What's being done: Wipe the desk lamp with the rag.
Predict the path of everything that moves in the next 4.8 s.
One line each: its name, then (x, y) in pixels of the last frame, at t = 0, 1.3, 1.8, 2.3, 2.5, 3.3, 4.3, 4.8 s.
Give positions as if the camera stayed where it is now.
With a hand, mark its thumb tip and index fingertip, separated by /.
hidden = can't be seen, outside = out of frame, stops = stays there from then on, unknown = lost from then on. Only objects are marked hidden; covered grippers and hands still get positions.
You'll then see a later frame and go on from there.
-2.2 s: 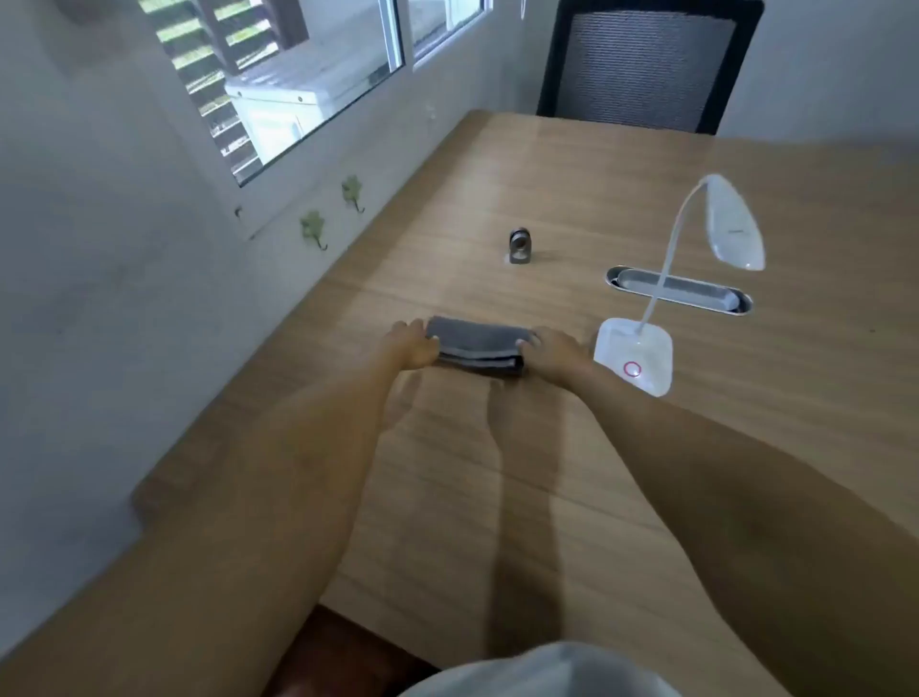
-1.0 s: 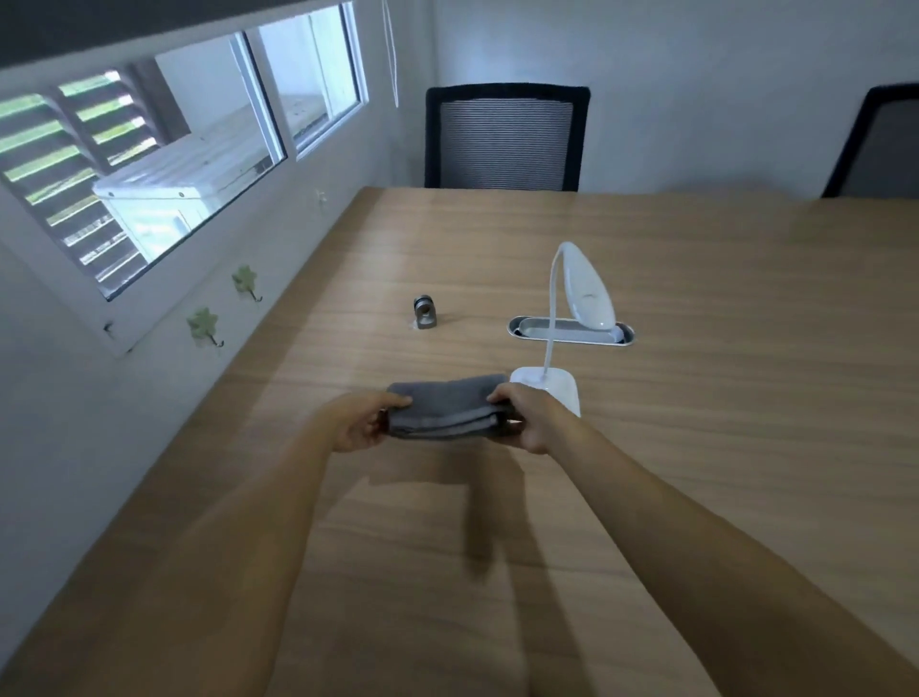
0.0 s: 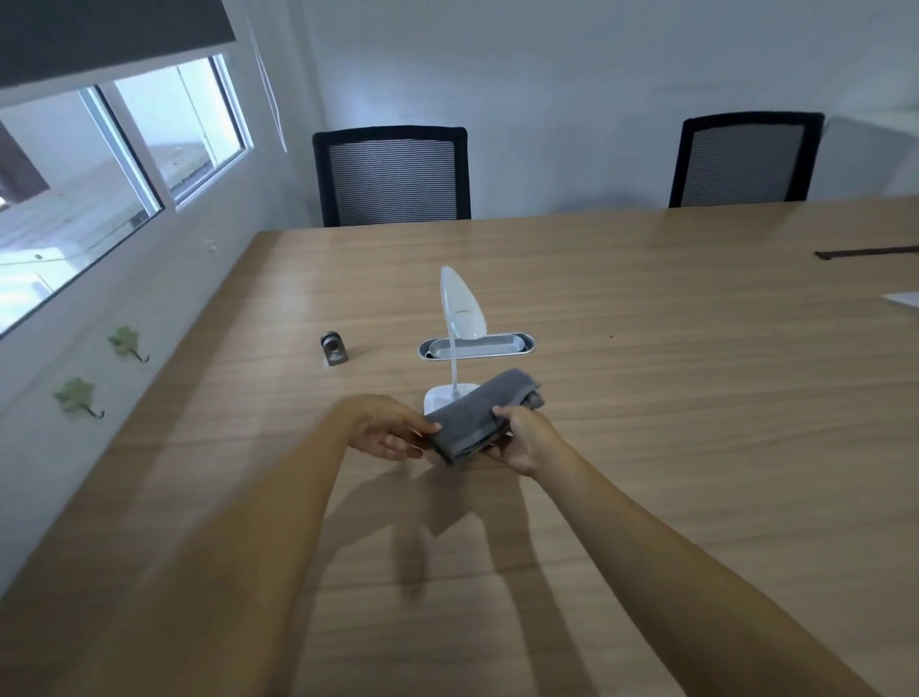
folded gray rag: (481, 415) (530, 317) (532, 313) (530, 325) (521, 333) (512, 426) (486, 401) (485, 399)
left hand: (440, 429)/(432, 436) (463, 265)/(459, 282) (461, 264)/(457, 283) (461, 262)/(457, 281) (459, 263)/(456, 282) (460, 258)/(458, 283) (461, 262)/(455, 282) (460, 262)/(452, 280)
right hand: (489, 413)/(484, 406) (520, 292)/(528, 285) (523, 290)/(531, 282) (526, 300)/(533, 297) (517, 317)/(523, 310) (520, 408)/(520, 405) (501, 380)/(497, 385) unknown

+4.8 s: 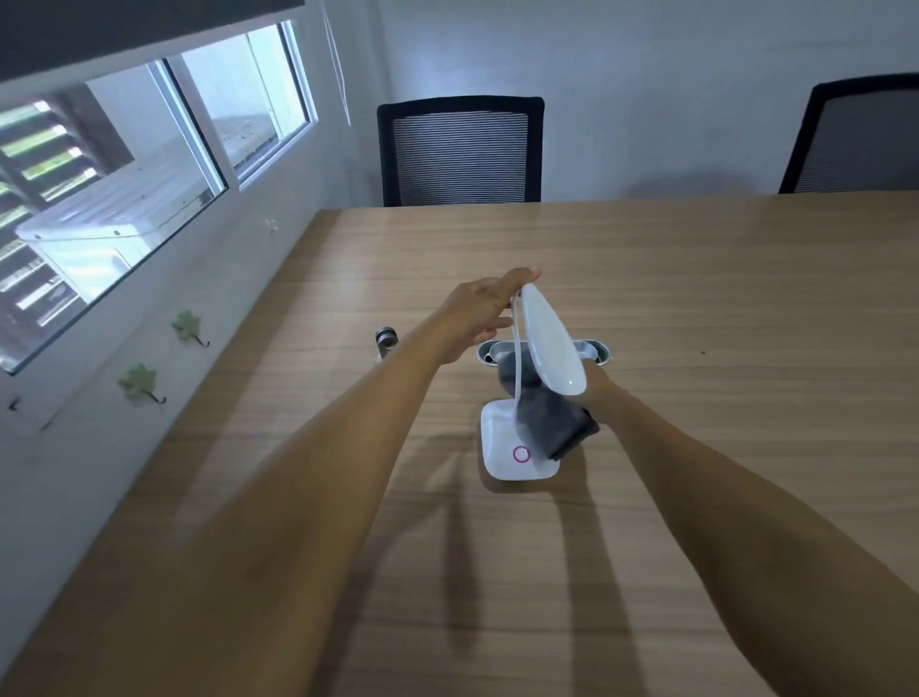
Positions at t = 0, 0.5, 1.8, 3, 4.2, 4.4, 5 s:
folded gray rag: (553, 424) (553, 421) (475, 403) (588, 429) hidden hidden hidden

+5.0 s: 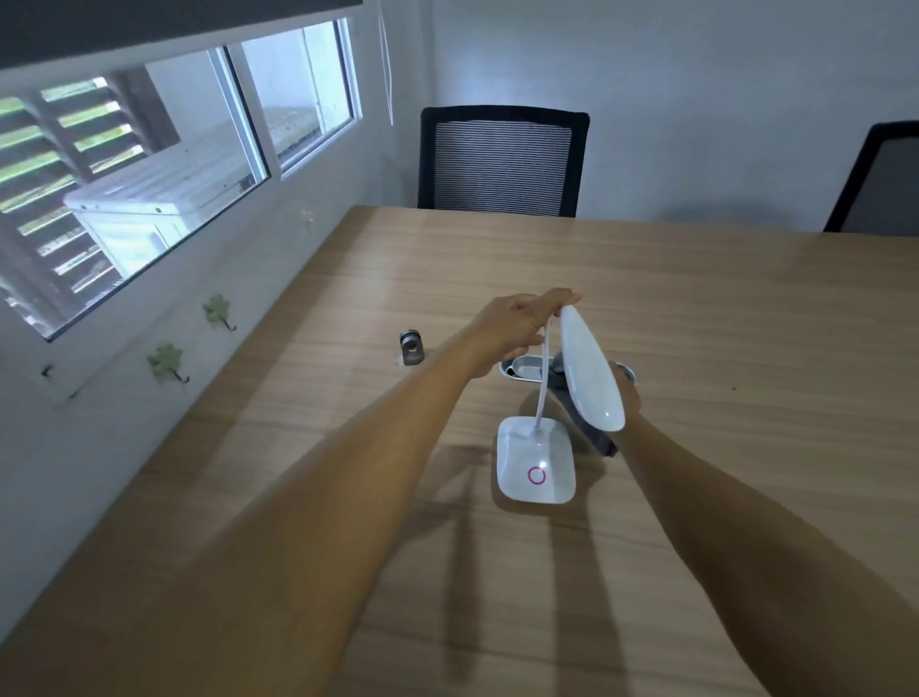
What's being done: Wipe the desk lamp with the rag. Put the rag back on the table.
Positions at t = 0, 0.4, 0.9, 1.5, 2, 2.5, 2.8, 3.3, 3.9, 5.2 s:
folded gray rag: hidden (525, 473) (504, 501) (534, 479) (536, 461) (535, 479) (528, 514) (539, 480) (575, 511) (359, 481)
left hand: (584, 296)/(571, 314) (583, 297)/(568, 312) (581, 296)/(569, 312) (581, 296)/(567, 312) (581, 298)/(566, 313) (582, 296)/(568, 313) (584, 297)/(568, 313) (582, 296)/(567, 311) (483, 385)/(487, 381) (320, 444)/(316, 447)

